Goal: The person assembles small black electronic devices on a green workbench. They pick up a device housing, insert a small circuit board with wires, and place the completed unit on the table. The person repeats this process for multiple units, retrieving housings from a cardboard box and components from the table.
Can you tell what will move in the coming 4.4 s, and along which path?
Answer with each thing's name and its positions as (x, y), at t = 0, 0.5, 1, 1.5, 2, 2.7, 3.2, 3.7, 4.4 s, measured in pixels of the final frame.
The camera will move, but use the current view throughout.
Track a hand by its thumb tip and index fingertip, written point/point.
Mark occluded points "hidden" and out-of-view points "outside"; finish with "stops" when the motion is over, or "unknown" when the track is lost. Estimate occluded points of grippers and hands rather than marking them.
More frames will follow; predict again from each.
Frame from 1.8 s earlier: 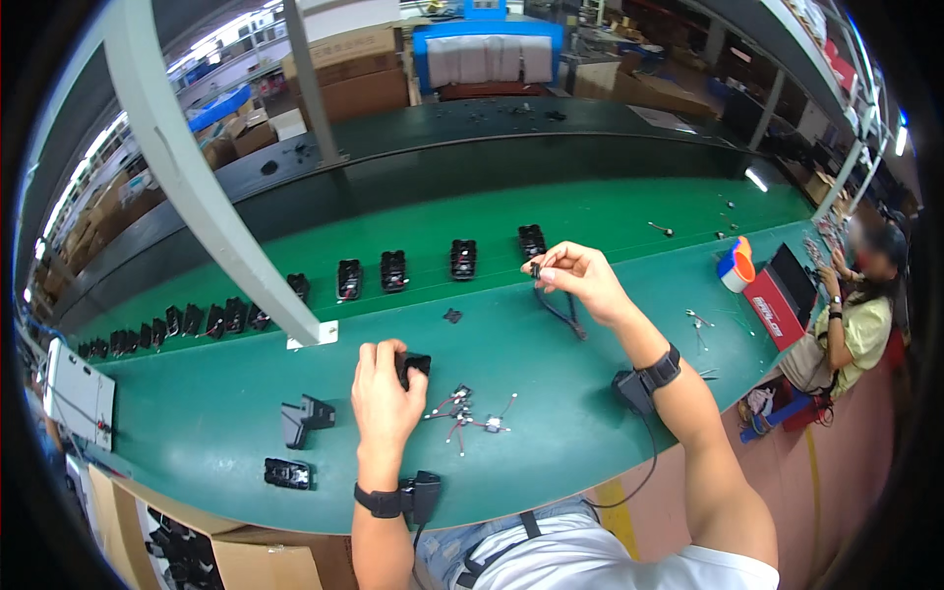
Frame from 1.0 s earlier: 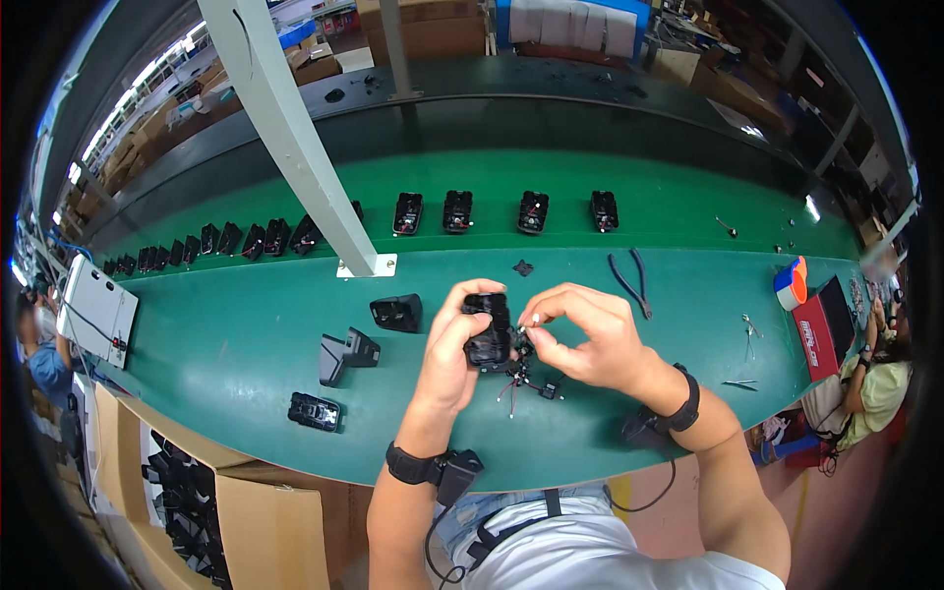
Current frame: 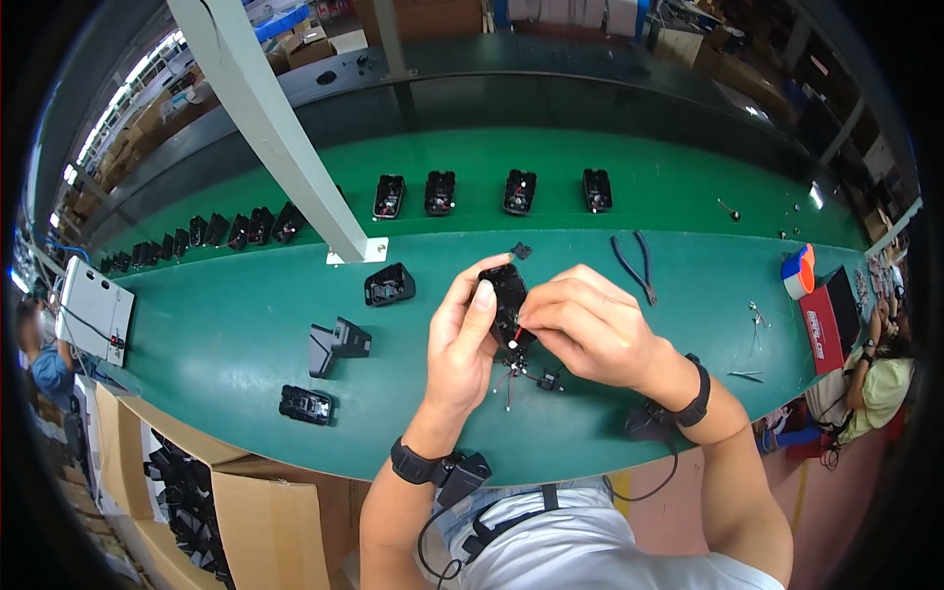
black plastic housing: (503, 302) (513, 310) (508, 306) (520, 302) (524, 318) (689, 192) (662, 190) stops
black plastic housing: (389, 285) (389, 285) (389, 285) (389, 285) (389, 285) (399, 285) (415, 292) (465, 288) (502, 339)
small circuit board with wires: (735, 215) (735, 215) (735, 215) (735, 215) (735, 215) (735, 215) (719, 215) (710, 191) (514, 350)
left hand: (479, 284)/(503, 259) (487, 286)/(512, 266) (484, 286)/(501, 260) (491, 290)/(499, 250) (489, 297)/(513, 267) (404, 295)/(379, 260) (425, 303)/(413, 274) (484, 313)/(463, 254) (507, 378)/(507, 293)
right hand: (530, 328)/(532, 320) (521, 327)/(525, 316) (514, 359)/(510, 319) (536, 336)/(525, 315) (536, 336)/(517, 334) (665, 220)/(662, 197) (706, 216)/(705, 211) (688, 199)/(685, 192) (545, 350)/(541, 339)

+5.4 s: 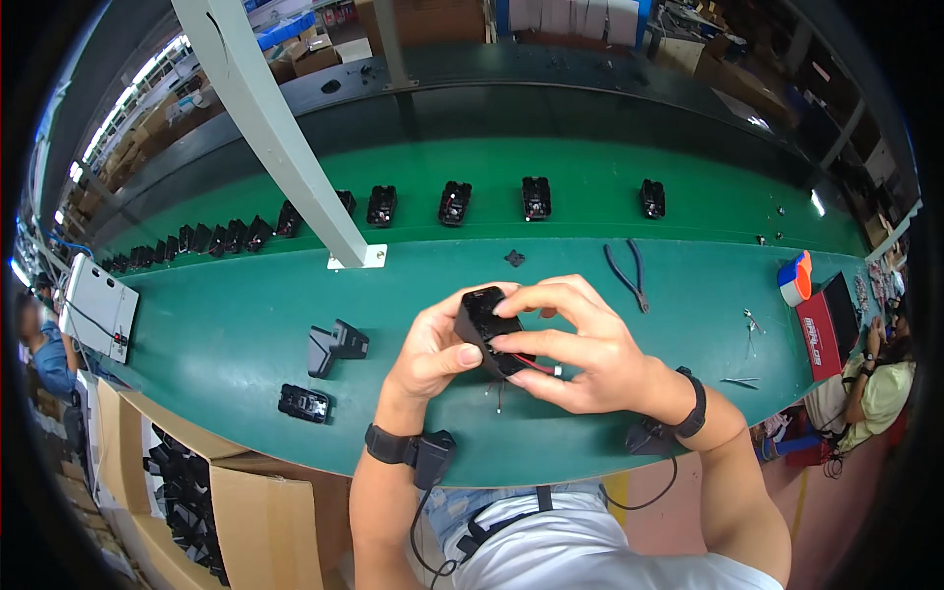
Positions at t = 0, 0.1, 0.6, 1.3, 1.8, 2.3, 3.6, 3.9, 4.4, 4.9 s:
black plastic housing: (491, 329) (493, 331) (502, 313) (570, 241) (683, 204) (659, 200) stops
black plastic housing: (350, 341) (350, 341) (350, 341) (350, 341) (341, 343) (354, 333) (532, 303) (524, 312) (517, 300) (709, 213)
small circuit board with wires: (761, 239) (761, 239) (761, 239) (761, 239) (761, 239) (756, 230) (544, 314) hidden hidden hidden
left hand: (475, 352)/(501, 285) (479, 356)/(502, 287) (486, 306)/(497, 259) (429, 310)/(431, 276) (350, 348)/(330, 319) (369, 337)/(347, 301) (551, 348)/(527, 256) (553, 347)/(517, 253) (545, 333)/(507, 258) (320, 378)/(281, 342)
right hand: (521, 375)/(502, 347) (522, 378)/(505, 347) (535, 351)/(519, 335) (586, 272)/(585, 248) (687, 226)/(681, 206) (742, 231)/(745, 228) (552, 332)/(545, 319) (559, 356)/(545, 337) (547, 314)/(538, 316) (701, 230)/(708, 221)

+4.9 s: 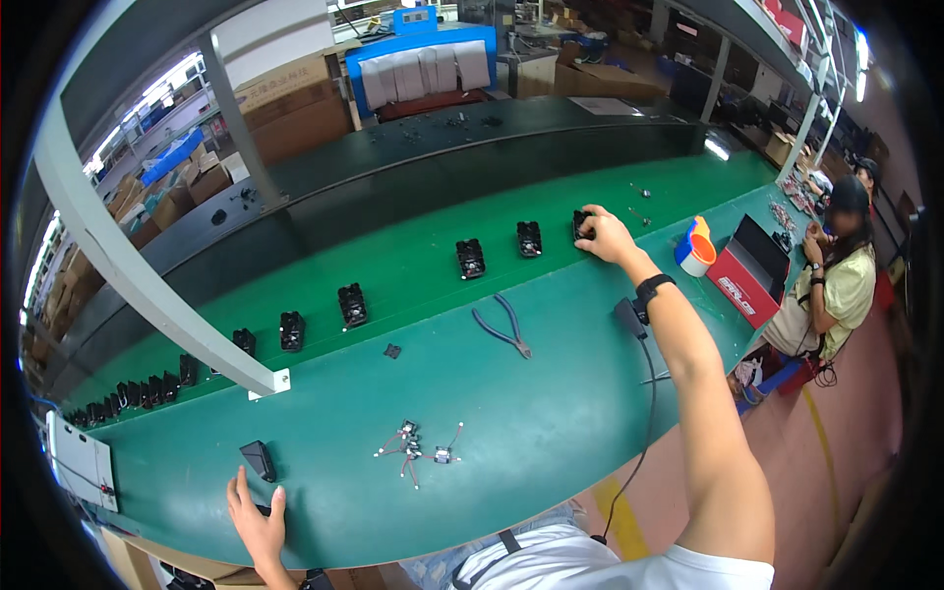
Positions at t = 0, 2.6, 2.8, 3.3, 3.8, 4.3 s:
black plastic housing: (583, 227) (539, 239) stops
black plastic housing: (267, 515) (390, 387) (391, 383) (390, 391) (402, 405) (402, 397)
small circuit board with wires: (646, 221) (363, 413) (365, 415) (359, 418) hidden hidden
left hand: (278, 494)/(236, 471) (417, 416)/(354, 351) (413, 412)/(360, 357) (418, 419)/(340, 344) (432, 420)/(360, 368) (429, 415)/(354, 358)
right hand: (580, 246)/(585, 234) (396, 403)/(394, 393) (398, 405)/(395, 396) (413, 428)/(393, 409) (401, 414)/(398, 421) (399, 383)/(394, 399)

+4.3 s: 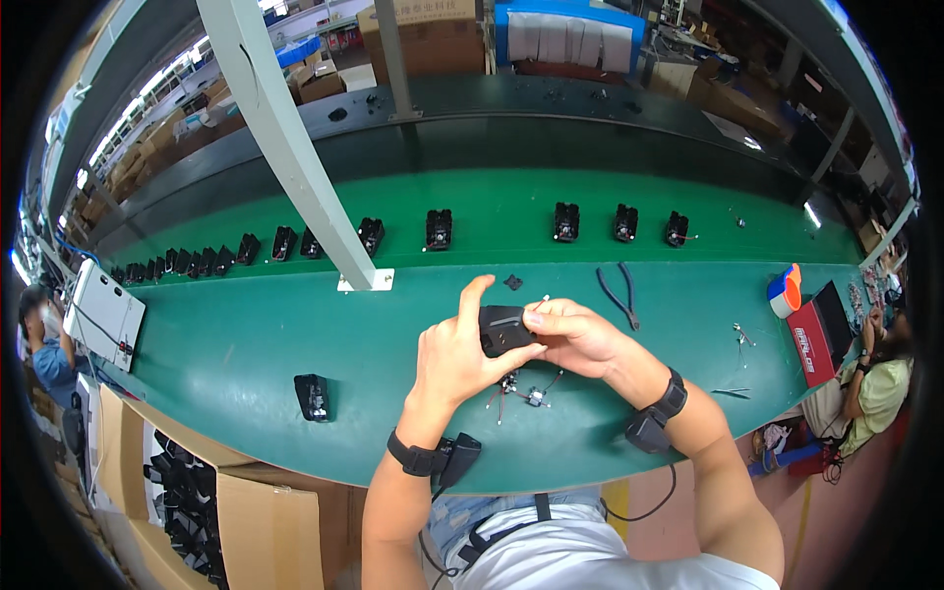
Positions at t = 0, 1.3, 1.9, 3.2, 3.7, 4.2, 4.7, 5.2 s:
black plastic housing: (504, 330) (677, 225) stops
black plastic housing: (311, 397) (294, 389) (374, 357) (534, 346) (540, 356) (543, 358) (539, 366) (547, 373)
small circuit board with wires: (739, 221) (739, 221) (710, 221) (574, 327) (552, 364) (552, 371) hidden hidden
left hand: (541, 352)/(486, 274) (297, 409)/(274, 378) (397, 380)/(352, 318) (554, 372)/(525, 300) (555, 381)/(542, 311) (560, 386)/(544, 314) (555, 382)/(547, 310) (570, 393)/(555, 329)
right hand: (529, 310)/(513, 327) (720, 236)/(729, 219) (714, 221)/(708, 218) (573, 348)/(576, 337) (562, 374)/(556, 362) (561, 376)/(561, 371) (558, 375)/(553, 364) (563, 388)/(559, 388)

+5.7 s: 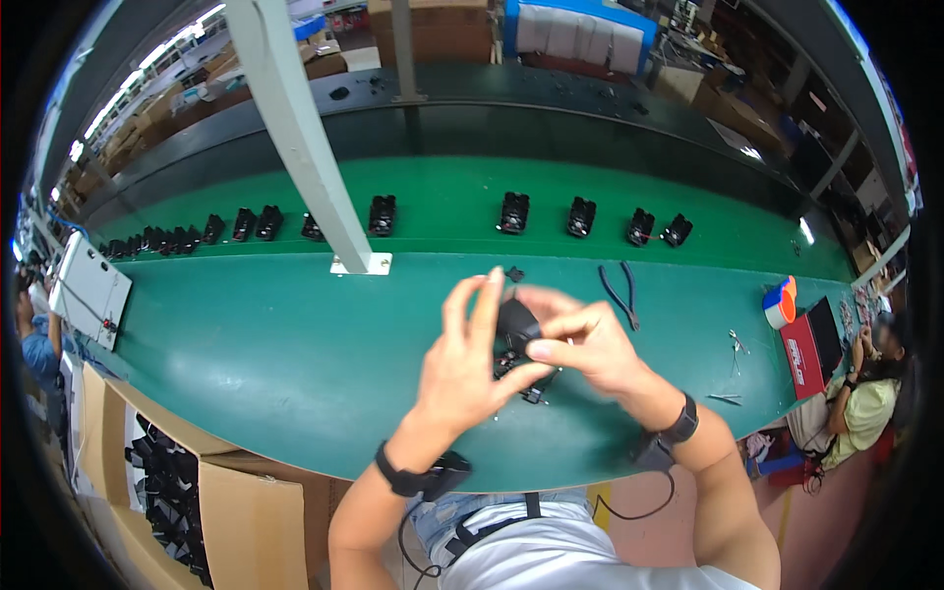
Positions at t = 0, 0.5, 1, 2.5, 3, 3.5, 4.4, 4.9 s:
black plastic housing: (518, 326) (456, 210) (408, 208) stops
black plastic housing: hidden (163, 460) (189, 477) (540, 366) (542, 363) (548, 363) (453, 373) (453, 373)
bunch of black plastic housings: hidden hidden hidden (207, 486) (205, 489) (160, 474) (422, 304) (408, 332)
black plastic housing: hidden hidden hidden hidden hidden hidden (415, 315) (455, 323)
black plastic housing: hidden hidden hidden hidden hidden (139, 456) (417, 267) (491, 231)
small circuit board with wires: hidden hidden hidden hidden hidden hidden (515, 373) (551, 333)
left hand: (537, 366)/(490, 278) (170, 472)/(146, 457) (198, 493)/(188, 473) (224, 497)/(208, 468) (221, 500)/(202, 478) (168, 483)/(165, 467) (430, 343)/(423, 294) (466, 347)/(472, 310)
right hand: (535, 342)/(531, 335) (446, 240)/(459, 220) (535, 343)/(522, 318) (545, 362)/(535, 346) (544, 358)/(538, 346) (546, 360)/(537, 348) (527, 367)/(521, 359) (551, 331)/(546, 325)

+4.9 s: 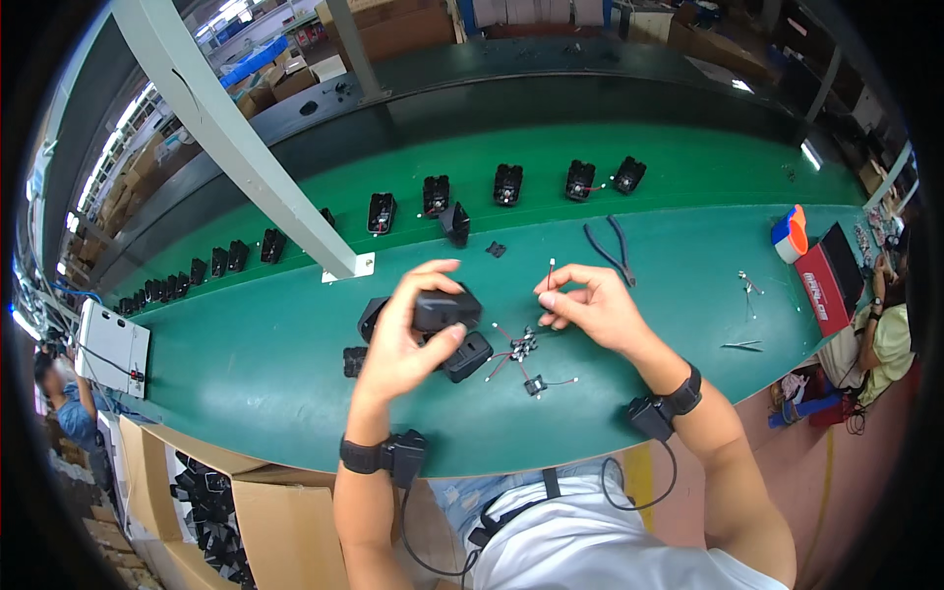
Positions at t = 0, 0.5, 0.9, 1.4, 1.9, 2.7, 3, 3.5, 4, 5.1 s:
black plastic housing: (444, 310) (509, 321) (526, 344) (530, 319) (537, 329) (529, 327) (524, 330) (526, 339) (533, 347) (653, 179)
black plastic housing: (456, 223) (456, 223) (456, 223) (456, 223) (456, 223) (456, 223) (456, 223) (456, 223) (456, 223) (419, 225)
small circuit board with wires: (547, 302) (550, 307) (547, 319) (547, 328) (544, 335) (541, 337) (538, 337) hidden hidden hidden
left hand: (460, 331)/(458, 294) (517, 336)/(522, 294) (541, 356)/(537, 297) (547, 355)/(516, 275) (562, 366)/(523, 284) (556, 355)/(517, 287) (554, 361)/(521, 289) (540, 361)/(521, 290) (566, 359)/(536, 295) (433, 240)/(408, 223)
right hand: (546, 300)/(542, 294) (560, 308)/(557, 301) (558, 321)/(555, 311) (557, 334)/(558, 320) (552, 339)/(550, 326) (545, 337)/(549, 325) (547, 339)/(548, 331) (546, 370)/(536, 344) (553, 339)/(543, 355) (649, 202)/(651, 188)

